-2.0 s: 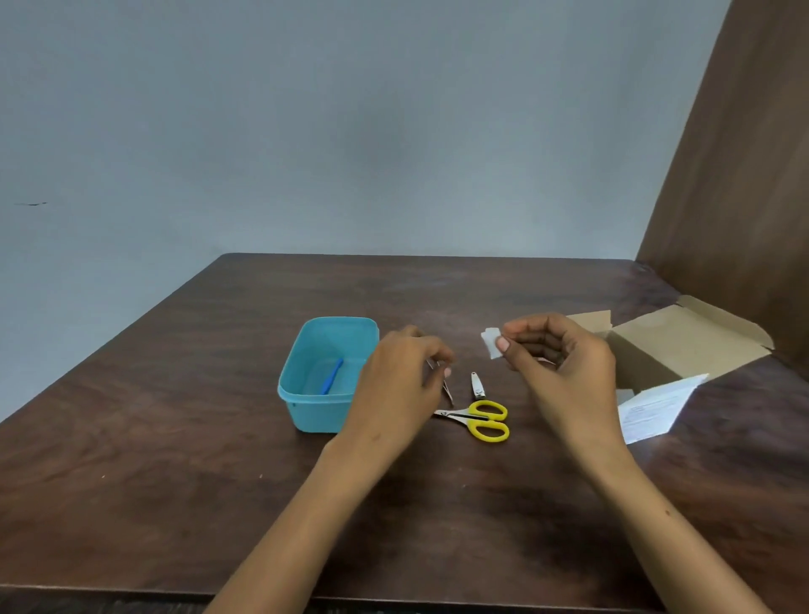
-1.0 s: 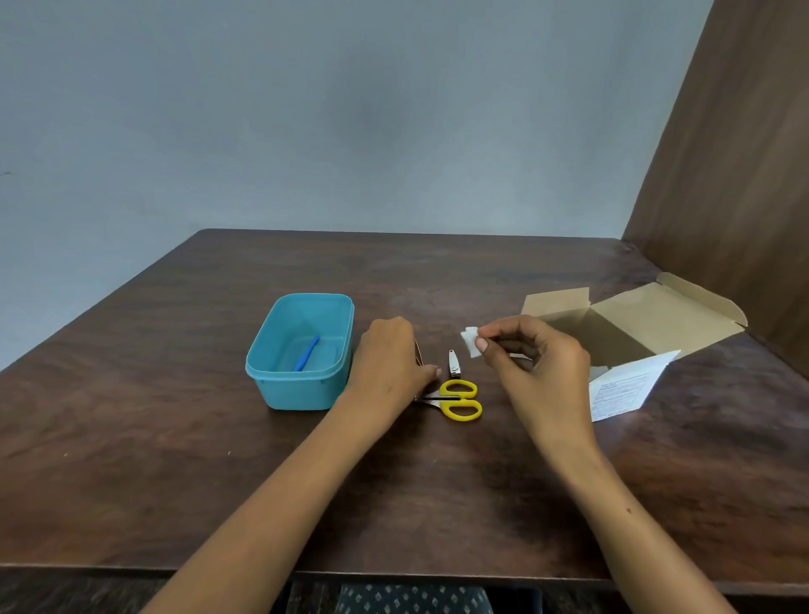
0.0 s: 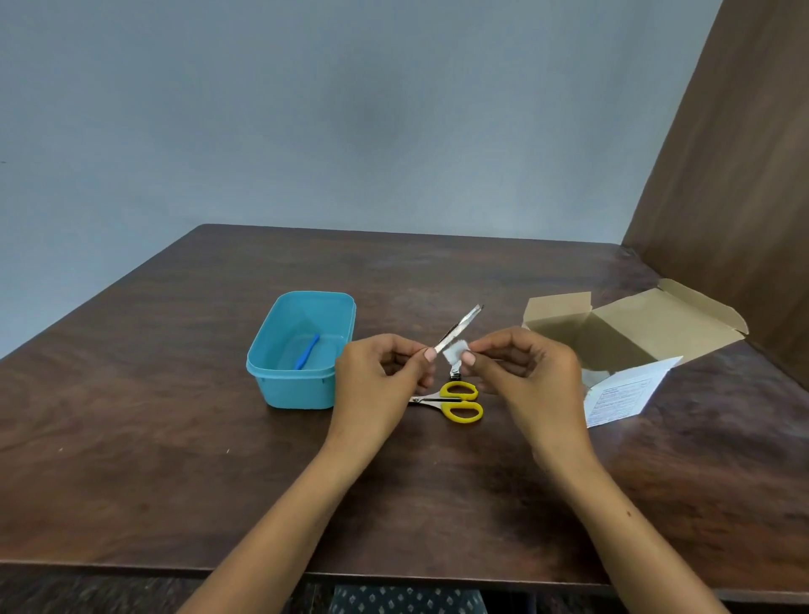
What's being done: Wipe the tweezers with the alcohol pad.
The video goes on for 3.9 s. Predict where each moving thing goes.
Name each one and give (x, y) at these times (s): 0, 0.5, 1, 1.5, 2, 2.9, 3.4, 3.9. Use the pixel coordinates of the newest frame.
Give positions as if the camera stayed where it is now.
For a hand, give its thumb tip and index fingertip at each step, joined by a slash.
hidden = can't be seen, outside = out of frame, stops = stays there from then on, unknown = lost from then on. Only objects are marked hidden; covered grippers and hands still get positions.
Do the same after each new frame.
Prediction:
white alcohol pad: (455, 352) (464, 340) (463, 338) (465, 336) (468, 337) (479, 327) (472, 335) (483, 331)
metal tweezers: (456, 329) (458, 329) (453, 315) (464, 319) (464, 326) (469, 331) stops
left hand: (428, 350)/(431, 357) (435, 351)/(437, 354) (431, 340)/(434, 344) (436, 346)/(441, 346) (435, 348)/(440, 347) (446, 353)/(451, 353) stops
right hand: (465, 357)/(471, 351) (469, 351)/(476, 342) (471, 351)/(476, 343) (475, 345)/(481, 334) (474, 350)/(477, 328) (483, 343)/(481, 333) (471, 347)/(472, 345) (481, 345)/(485, 339)

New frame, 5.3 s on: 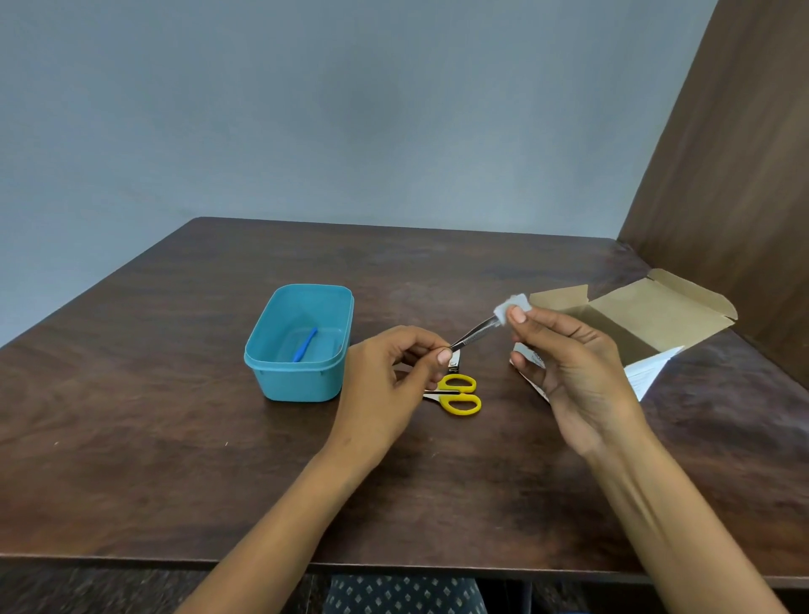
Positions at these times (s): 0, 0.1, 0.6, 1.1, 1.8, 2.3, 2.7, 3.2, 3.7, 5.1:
white alcohol pad: (511, 308) (523, 302) (475, 320) (472, 319) (479, 330) (488, 317) (483, 324) (478, 328) (508, 302) (458, 328)
metal tweezers: (484, 327) (484, 325) (457, 301) (467, 312) (482, 325) (480, 323) (478, 327) (478, 328) (480, 334) (455, 306)
left hand: (444, 349)/(450, 348) (441, 350)/(448, 350) (439, 339)/(451, 342) (442, 347)/(452, 346) (450, 356)/(458, 353) (457, 363)/(471, 365) (457, 360)/(478, 367) (454, 360)/(459, 364) (456, 361)/(461, 363) (442, 344)/(456, 343)
right hand: (517, 314)/(515, 309) (525, 308)/(523, 302) (480, 323)/(478, 324) (472, 323)/(472, 321) (480, 330)/(475, 335) (492, 320)/(478, 319) (485, 328)/(476, 329) (480, 326)/(478, 328) (512, 301)/(509, 305) (463, 330)/(458, 332)

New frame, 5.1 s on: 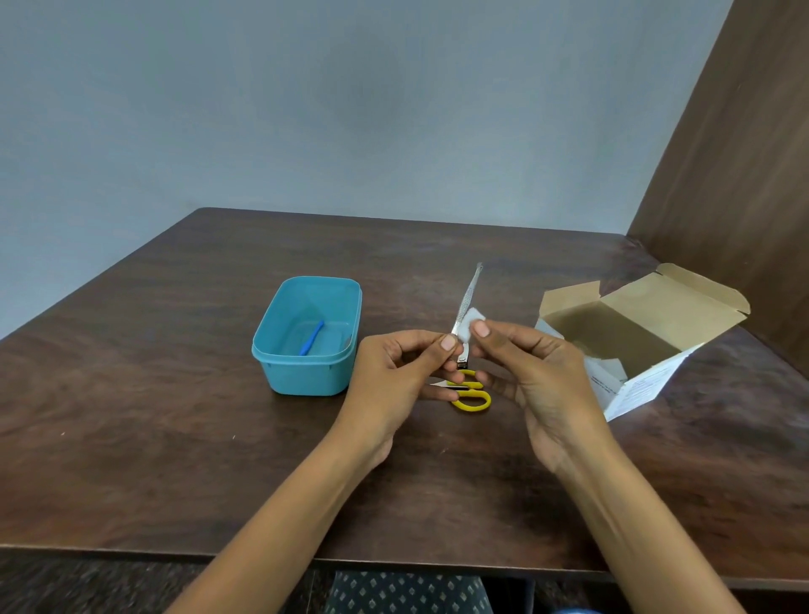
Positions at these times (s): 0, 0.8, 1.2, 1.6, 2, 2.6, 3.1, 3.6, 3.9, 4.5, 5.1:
white alcohol pad: (470, 324) (470, 333) (480, 338) (461, 365) (488, 360) (477, 379) (489, 380) (466, 349) (471, 357) (475, 376) (465, 356)
metal tweezers: (466, 301) (480, 311) (481, 325) (443, 333) (451, 337) (447, 341) (442, 336) (455, 347) (461, 353) stops
left hand: (453, 340)/(467, 339) (460, 349)/(470, 341) (466, 354)/(474, 344) (449, 326)/(453, 325) (451, 329)/(465, 325) (446, 331)/(457, 326) (434, 324)/(445, 318) (451, 336)/(462, 329) (457, 339)/(467, 332) (456, 340)/(465, 334) (463, 338)/(461, 344)
right hand: (475, 326)/(470, 328) (468, 331)/(461, 333) (474, 337)/(473, 339) (451, 366)/(453, 368) (491, 344)/(491, 331) (478, 372)/(476, 351) (489, 390)/(492, 364) (471, 363)/(470, 349) (476, 362)/(466, 344) (478, 376)/(470, 363) (480, 364)/(461, 355)

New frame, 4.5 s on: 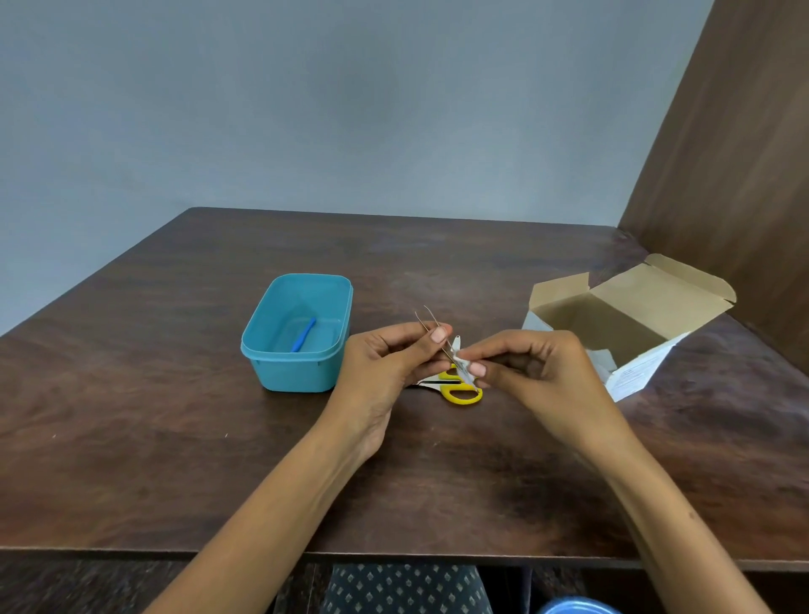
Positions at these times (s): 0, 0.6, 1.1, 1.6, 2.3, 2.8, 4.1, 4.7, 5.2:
white alcohol pad: (464, 368) (453, 349) (462, 355) (472, 373) (476, 373) (471, 363) (472, 360) (476, 382) (428, 346)
metal tweezers: (446, 346) (449, 350) (441, 339) (452, 347) (457, 342) (448, 335) (444, 328) (434, 317) (347, 277)
left hand: (445, 333)/(454, 327) (452, 331)/(450, 337) (443, 325)/(442, 329) (451, 330)/(451, 326) (451, 327)/(454, 319) (449, 323)/(445, 319) (456, 337)/(449, 328) (444, 324)/(441, 314) (360, 277)/(341, 255)
right hand: (468, 369)/(459, 355) (468, 357)/(450, 348) (481, 375)/(462, 360) (475, 376)/(466, 366) (486, 393)/(468, 369) (467, 381)/(473, 349) (478, 357)/(474, 345) (473, 381)/(483, 376) (423, 346)/(443, 344)

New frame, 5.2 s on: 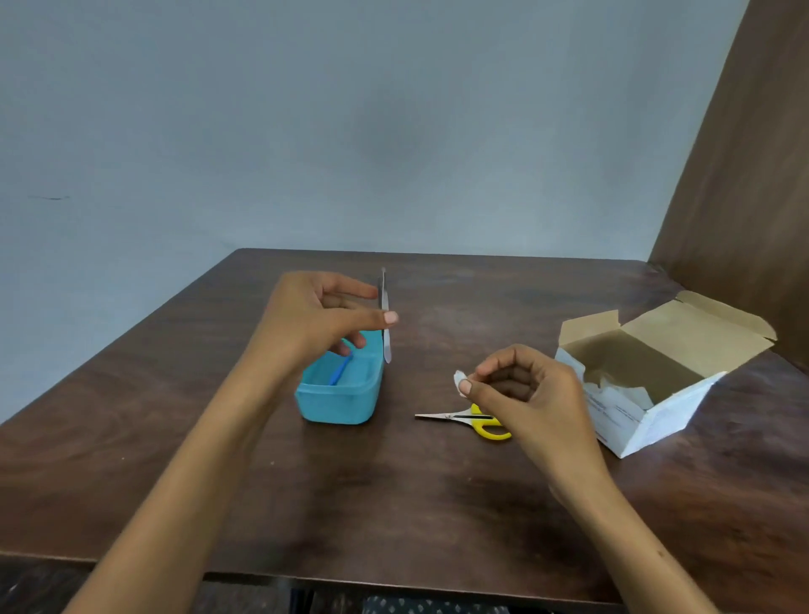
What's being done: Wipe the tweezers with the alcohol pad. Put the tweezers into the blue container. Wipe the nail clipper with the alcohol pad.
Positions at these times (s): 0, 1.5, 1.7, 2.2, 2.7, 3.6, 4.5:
white alcohol pad: (460, 381) (503, 366) (503, 372) (514, 370) (519, 368) (484, 370) (506, 366)
metal tweezers: (386, 317) (365, 368) stops
left hand: (397, 316)/(380, 296) (471, 404)/(466, 393) (481, 397)/(474, 379) (499, 380)/(485, 378) (477, 379)/(476, 377) (473, 378)/(482, 375) (468, 377)/(479, 376)
right hand: (456, 381)/(475, 380) (502, 367)/(504, 359) (505, 374)/(506, 368) (515, 369)/(518, 365) (522, 369)/(533, 367) (500, 381)/(490, 372) (529, 376)/(513, 364)

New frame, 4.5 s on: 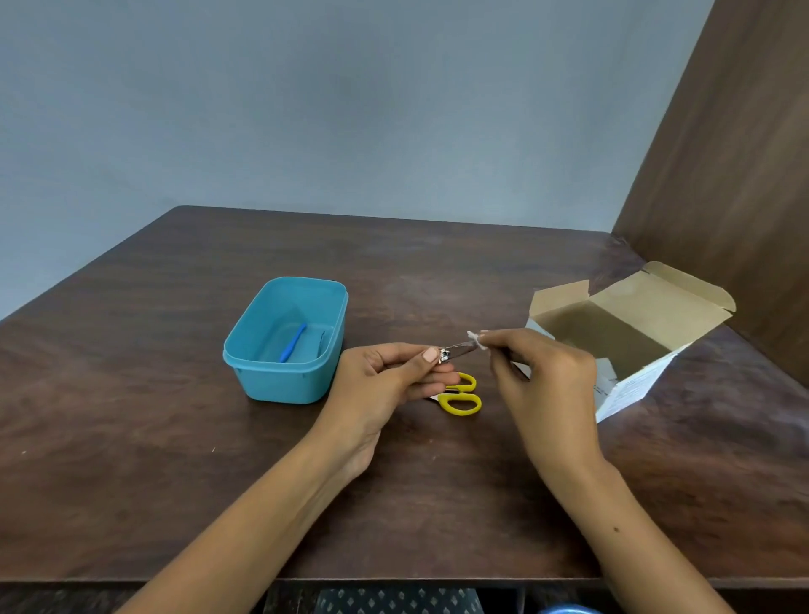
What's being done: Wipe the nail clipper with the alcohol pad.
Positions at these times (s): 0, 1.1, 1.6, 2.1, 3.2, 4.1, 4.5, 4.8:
white alcohol pad: (477, 339) (449, 358) (449, 365) (473, 336) (445, 364) (452, 355) (461, 354) (461, 356)
silver nail clipper: (459, 351) (437, 346) (438, 345) (446, 358) (440, 355) (442, 355) (453, 354) (455, 355)
left hand: (437, 351)/(448, 350) (442, 346)/(431, 332) (439, 350)/(437, 335) (444, 356)/(438, 347) (437, 353)/(437, 342) (441, 344)/(446, 335) (448, 351)/(449, 343) (449, 353)/(453, 344)
right hand: (500, 349)/(484, 337) (453, 365)/(458, 348) (454, 358)/(454, 344) (493, 340)/(485, 337) (473, 375)/(451, 369) (457, 358)/(456, 340) (470, 363)/(464, 343) (470, 365)/(464, 345)

